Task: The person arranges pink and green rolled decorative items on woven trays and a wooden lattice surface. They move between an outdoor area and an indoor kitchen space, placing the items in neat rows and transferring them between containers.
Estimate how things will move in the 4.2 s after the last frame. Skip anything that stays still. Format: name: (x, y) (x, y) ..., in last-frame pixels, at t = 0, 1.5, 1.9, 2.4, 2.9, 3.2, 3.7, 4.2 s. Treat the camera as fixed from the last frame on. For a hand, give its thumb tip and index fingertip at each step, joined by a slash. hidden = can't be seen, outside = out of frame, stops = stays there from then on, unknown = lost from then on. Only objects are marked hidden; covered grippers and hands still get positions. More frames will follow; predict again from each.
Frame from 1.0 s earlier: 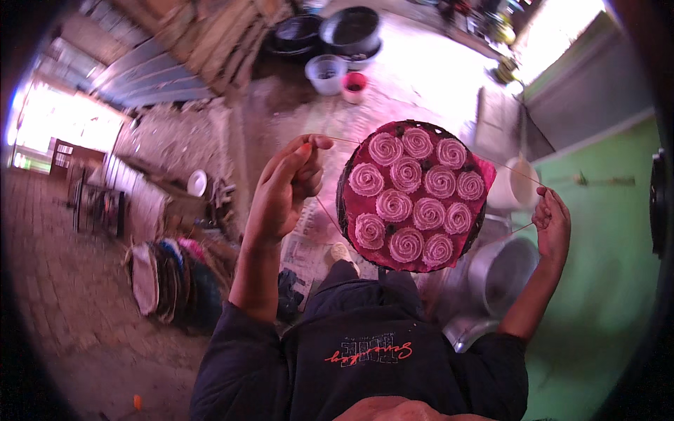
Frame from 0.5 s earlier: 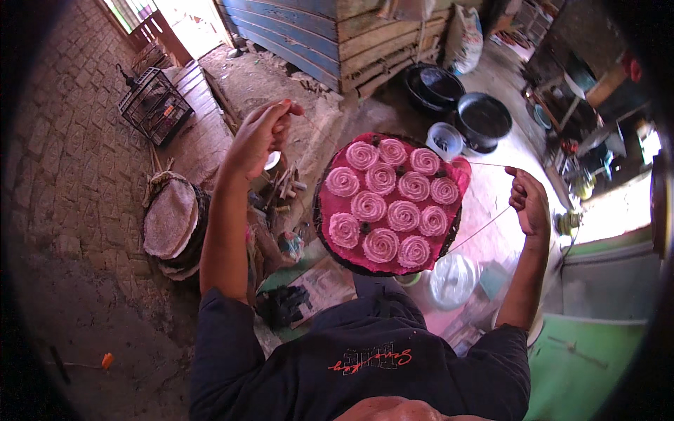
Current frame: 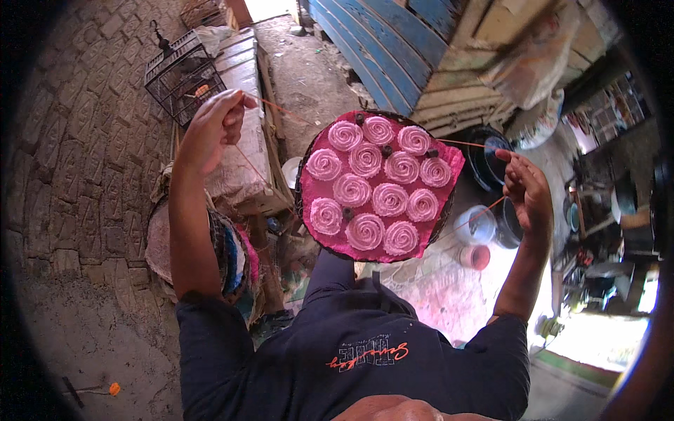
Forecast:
woven tray with bright pink cloth and pink rosettes: (376, 187) (248, 10) (237, 26) (242, 40) (241, 39) (240, 36) (275, 4) (267, 10)
left hand: (235, 90)/(250, 105) (204, 8)/(208, 10) (208, 33)/(212, 35) (208, 61)/(210, 63) (227, 57)/(221, 59) (226, 55)/(223, 59) (266, 21)/(264, 23) (260, 31)/(257, 34)
right hand: (514, 158)/(500, 151) outside outside/(249, 1) (267, 9)/(268, 10) (262, 25)/(262, 26) (263, 23)/(263, 23) outside outside

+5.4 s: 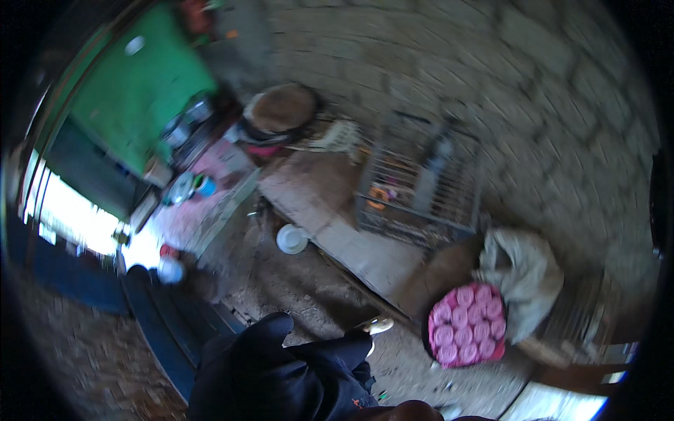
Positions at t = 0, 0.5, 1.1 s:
left hand: (294, 327)/(289, 329) (280, 328)/(282, 334) (219, 292)/(223, 296)
right hand: (370, 379)/(369, 385) (353, 301)/(363, 307) (242, 235)/(256, 241)

